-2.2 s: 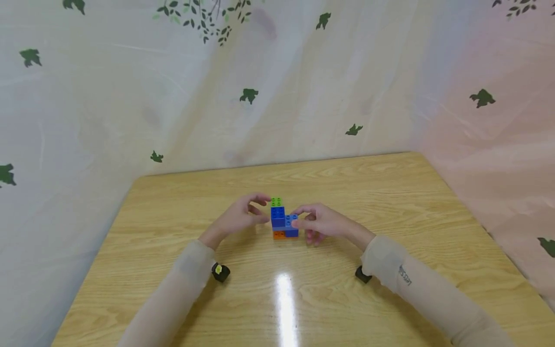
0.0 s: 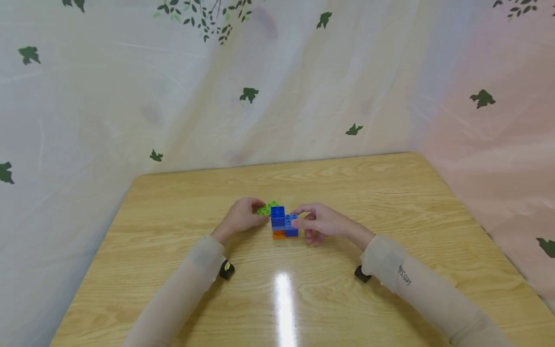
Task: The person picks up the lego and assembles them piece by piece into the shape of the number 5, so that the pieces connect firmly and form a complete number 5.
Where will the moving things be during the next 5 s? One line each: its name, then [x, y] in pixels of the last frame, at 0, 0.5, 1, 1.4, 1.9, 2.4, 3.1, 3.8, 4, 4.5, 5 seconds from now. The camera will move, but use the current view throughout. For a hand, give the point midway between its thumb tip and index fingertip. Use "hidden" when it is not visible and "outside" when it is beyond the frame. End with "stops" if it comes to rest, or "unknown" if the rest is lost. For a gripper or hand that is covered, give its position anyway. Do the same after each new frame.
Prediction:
lime green flat lego plate: [267, 208] [272, 198] [277, 200] [281, 205] [284, 208] stops
left hand: [268, 212] [271, 204] [275, 206] [278, 210] [281, 212] stops

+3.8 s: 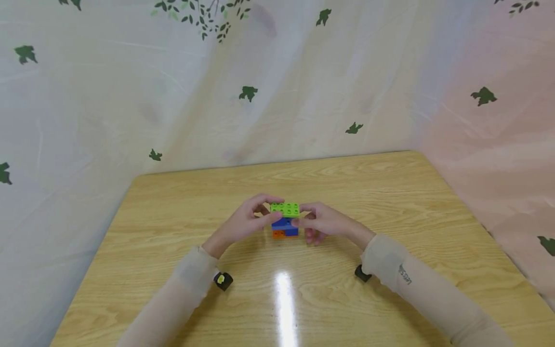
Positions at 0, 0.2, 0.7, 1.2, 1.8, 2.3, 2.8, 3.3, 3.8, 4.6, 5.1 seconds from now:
right hand: [291, 221] [291, 221] [291, 220] [291, 220] [291, 220] [292, 221] [292, 221] [291, 220] [292, 212] [294, 212] [291, 202]

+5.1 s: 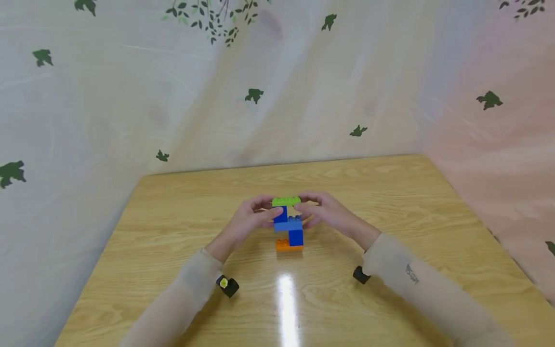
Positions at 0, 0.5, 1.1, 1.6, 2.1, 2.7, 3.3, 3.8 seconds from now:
blue and orange lego assembly: [289, 228] [284, 217] [286, 212] stops
left hand: [281, 204] [272, 196] [275, 196] stops
right hand: [295, 203] [291, 193] [295, 191] stops

